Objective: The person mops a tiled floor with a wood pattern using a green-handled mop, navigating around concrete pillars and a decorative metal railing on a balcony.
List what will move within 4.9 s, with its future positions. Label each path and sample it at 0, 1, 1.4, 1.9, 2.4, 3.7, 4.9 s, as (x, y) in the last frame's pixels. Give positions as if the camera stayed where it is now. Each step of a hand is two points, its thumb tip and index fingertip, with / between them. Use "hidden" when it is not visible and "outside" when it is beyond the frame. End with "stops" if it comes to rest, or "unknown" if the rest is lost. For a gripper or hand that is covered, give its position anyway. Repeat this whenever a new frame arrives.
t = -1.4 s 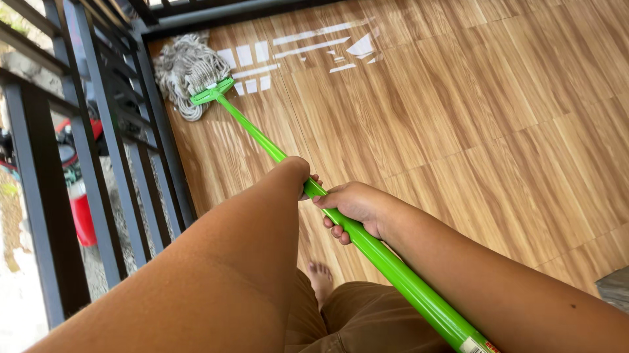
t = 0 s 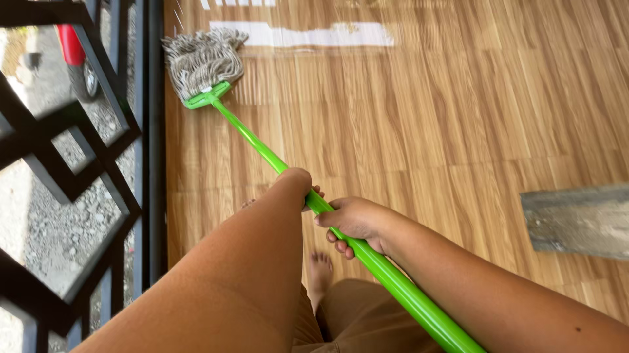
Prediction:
green-handled string mop: (274, 161) (320, 337) outside outside outside outside (314, 125)
left hand: (298, 177)/(309, 187) (334, 317)/(346, 332) outside outside outside unknown
right hand: (317, 221)/(318, 224) outside outside outside outside outside (343, 175)/(338, 179)

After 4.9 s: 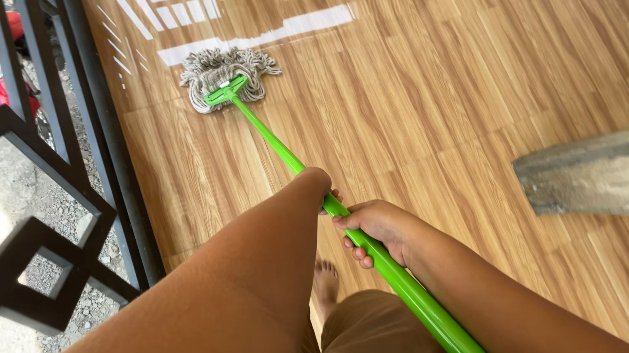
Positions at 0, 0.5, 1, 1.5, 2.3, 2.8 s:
green-handled string mop: (292, 162) (238, 74) (210, 7) outside outside (197, 53)
left hand: (314, 178)/(325, 189) (273, 108)/(283, 119) (251, 52)/(259, 63) outside (239, 0)/(248, 10) (245, 82)/(256, 88)
right hand: (335, 221)/(331, 224) (259, 106)/(261, 114) (223, 14)/(219, 24) outside outside (230, 63)/(236, 74)

